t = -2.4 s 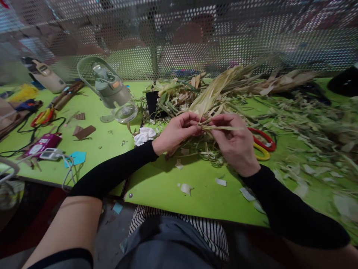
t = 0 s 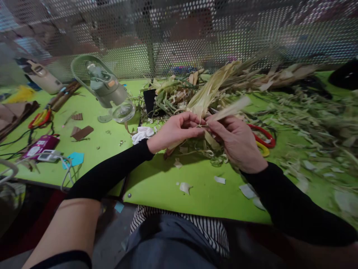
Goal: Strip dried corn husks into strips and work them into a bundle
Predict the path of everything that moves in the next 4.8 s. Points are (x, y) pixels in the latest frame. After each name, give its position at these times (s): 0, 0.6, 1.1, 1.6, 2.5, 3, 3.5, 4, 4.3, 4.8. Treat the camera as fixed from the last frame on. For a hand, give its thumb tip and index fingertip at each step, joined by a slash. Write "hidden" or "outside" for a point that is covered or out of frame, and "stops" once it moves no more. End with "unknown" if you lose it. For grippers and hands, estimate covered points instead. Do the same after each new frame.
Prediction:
knotted bundle of pale corn husk strips: (205, 126) (210, 131) (208, 130) (201, 123) (199, 123) (197, 130) (196, 131) (197, 130) (197, 125) (198, 124)
left hand: (208, 132)/(202, 125) (213, 138)/(207, 129) (212, 133)/(206, 131) (197, 121)/(201, 121) (200, 123)/(201, 124) (200, 134)/(196, 135) (198, 133)/(196, 136) (203, 133)/(199, 135) (197, 123)/(192, 124) (196, 122)/(197, 125)
right hand: (206, 119)/(206, 123) (211, 119)/(211, 126) (213, 119)/(215, 124) unknown

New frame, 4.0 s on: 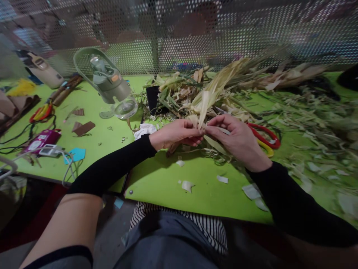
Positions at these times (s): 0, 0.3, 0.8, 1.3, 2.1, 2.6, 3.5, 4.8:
knotted bundle of pale corn husk strips: (201, 129) (201, 123) (202, 123) (200, 125) (206, 126) (210, 125) (205, 124) (204, 127)
left hand: (207, 132)/(203, 134) (201, 122)/(196, 123) (200, 121)/(201, 123) (202, 128)/(197, 131) (211, 131)/(203, 134) (213, 131)/(209, 132) (210, 137)/(207, 136) (204, 131)/(205, 137)
right hand: (203, 127)/(208, 125) (201, 129)/(205, 124) (207, 126)/(207, 115) (207, 134)/(198, 132) (203, 124)/(228, 109) (206, 124)/(221, 103) (208, 129)/(199, 119) (203, 131)/(200, 128)

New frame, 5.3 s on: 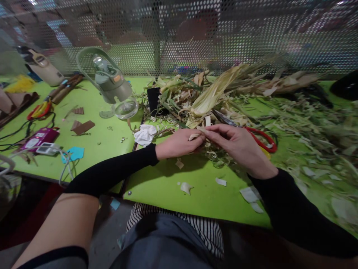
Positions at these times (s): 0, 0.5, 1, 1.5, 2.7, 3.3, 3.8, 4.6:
knotted bundle of pale corn husk strips: (202, 131) (204, 132) (206, 133) (207, 134) (207, 133) (208, 132) (210, 126) (206, 129)
left hand: (204, 135)/(199, 147) (203, 133)/(205, 138) (202, 140)/(209, 140) (209, 142)/(211, 143) (202, 139)/(204, 131) (204, 135)/(203, 135) (195, 134)/(191, 133) (197, 129)/(198, 133)
right hand: (202, 132)/(200, 131) (207, 136)/(205, 138) (207, 137)/(205, 139) (208, 141)/(206, 141) (197, 144)/(201, 122) (204, 134)/(207, 133) (215, 128)/(219, 126) (209, 130)/(212, 128)

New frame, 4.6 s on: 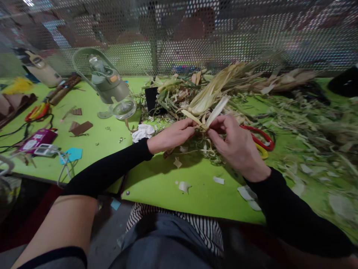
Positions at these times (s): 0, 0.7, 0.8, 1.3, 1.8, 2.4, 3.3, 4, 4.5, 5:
knotted bundle of pale corn husk strips: (204, 128) (232, 86) (239, 74) (223, 84) (212, 75) (208, 77) (217, 83) (211, 87) (221, 92) (226, 94)
left hand: (194, 128)/(196, 132) (228, 78)/(227, 85) (236, 67)/(236, 75) (227, 73)/(231, 82) (219, 73)/(206, 84) (205, 77)/(201, 87) (218, 90)/(205, 102) (211, 83)/(208, 98) (218, 84)/(218, 101) (237, 96)/(219, 102)
right hand: (207, 129)/(209, 126) (227, 98)/(234, 92) (230, 94)/(232, 88) (214, 93)/(210, 88) (199, 90)/(200, 96) (206, 96)/(208, 104) (213, 81)/(212, 85) (211, 85)/(210, 90) (235, 65)/(233, 79) (239, 63)/(231, 88)

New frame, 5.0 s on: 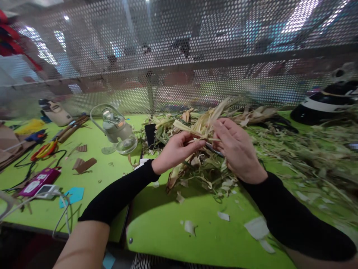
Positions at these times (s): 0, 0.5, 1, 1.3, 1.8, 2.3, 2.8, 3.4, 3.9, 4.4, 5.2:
knotted bundle of pale corn husk strips: (207, 138) (203, 141) (204, 145) (210, 149) (205, 170) (202, 180) (202, 186) (204, 182) (203, 184) (199, 180) (201, 181)
left hand: (214, 142)/(204, 142) (205, 147)/(199, 152) (204, 147)/(203, 149) (215, 149)/(212, 158) (203, 165)/(201, 173) (201, 177)/(200, 184) (199, 186)/(201, 195) (203, 182)/(202, 188) unknown
right hand: (210, 120)/(210, 132) (194, 136)/(195, 135) (196, 135)/(203, 135) (195, 132)/(204, 134) (202, 176)/(206, 174) (196, 181)/(206, 179) (198, 178)/(206, 182) (200, 179)/(205, 178) (199, 182)/(205, 177) (194, 181)/(201, 177) (199, 186)/(203, 182)

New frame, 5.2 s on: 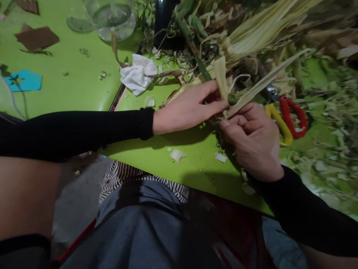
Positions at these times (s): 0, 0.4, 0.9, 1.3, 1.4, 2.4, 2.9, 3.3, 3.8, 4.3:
knotted bundle of pale corn husk strips: (227, 114) (230, 113) (227, 117) (227, 122) (227, 122) (233, 108) (236, 115) (234, 117) (237, 127) (242, 134)
left hand: (225, 102)/(223, 103) (233, 113)/(227, 118) (231, 121)/(228, 125) (227, 119)/(230, 124) (228, 120)/(231, 124) (231, 113)/(228, 116) (238, 117)/(231, 118) (237, 116)/(230, 123) (236, 138)/(228, 140) (240, 140)/(236, 140)
right hand: (218, 121)/(227, 117) (223, 115)/(233, 114) (224, 113)/(236, 113) (234, 106)/(237, 113) (238, 106)/(237, 112) (220, 121)/(225, 130) (229, 124)/(231, 143) (219, 133)/(225, 151) (235, 114)/(235, 116) (257, 105)/(256, 106)

